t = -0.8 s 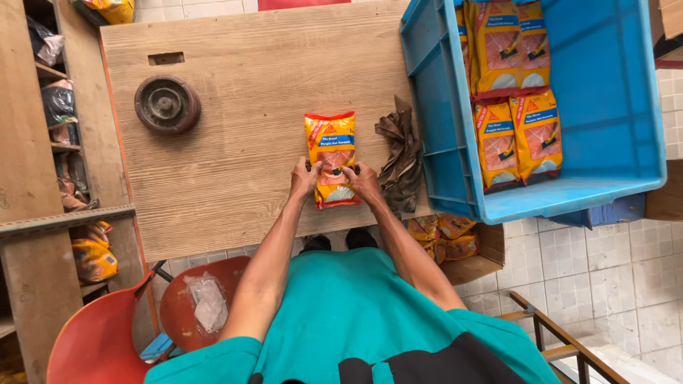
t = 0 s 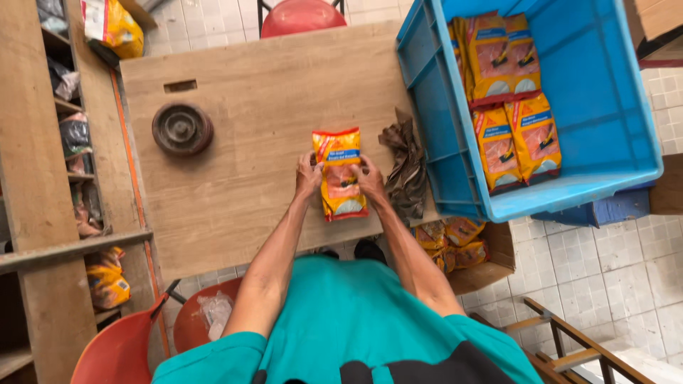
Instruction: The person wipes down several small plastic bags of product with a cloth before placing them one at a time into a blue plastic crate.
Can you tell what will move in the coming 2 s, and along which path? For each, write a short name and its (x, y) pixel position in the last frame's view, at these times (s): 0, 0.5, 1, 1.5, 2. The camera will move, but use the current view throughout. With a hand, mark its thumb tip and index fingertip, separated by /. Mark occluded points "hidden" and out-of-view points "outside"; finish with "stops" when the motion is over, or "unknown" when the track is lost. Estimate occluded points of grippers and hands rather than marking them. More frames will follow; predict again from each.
left hand: (327, 165)/(318, 157) (329, 144)/(318, 148) (325, 144)/(318, 148) (330, 156)/(318, 160) (335, 155)/(324, 137)
right hand: (350, 171)/(361, 158) (337, 150)/(349, 147) (342, 146)/(350, 147) (351, 148)/(355, 158) (339, 155)/(343, 135)

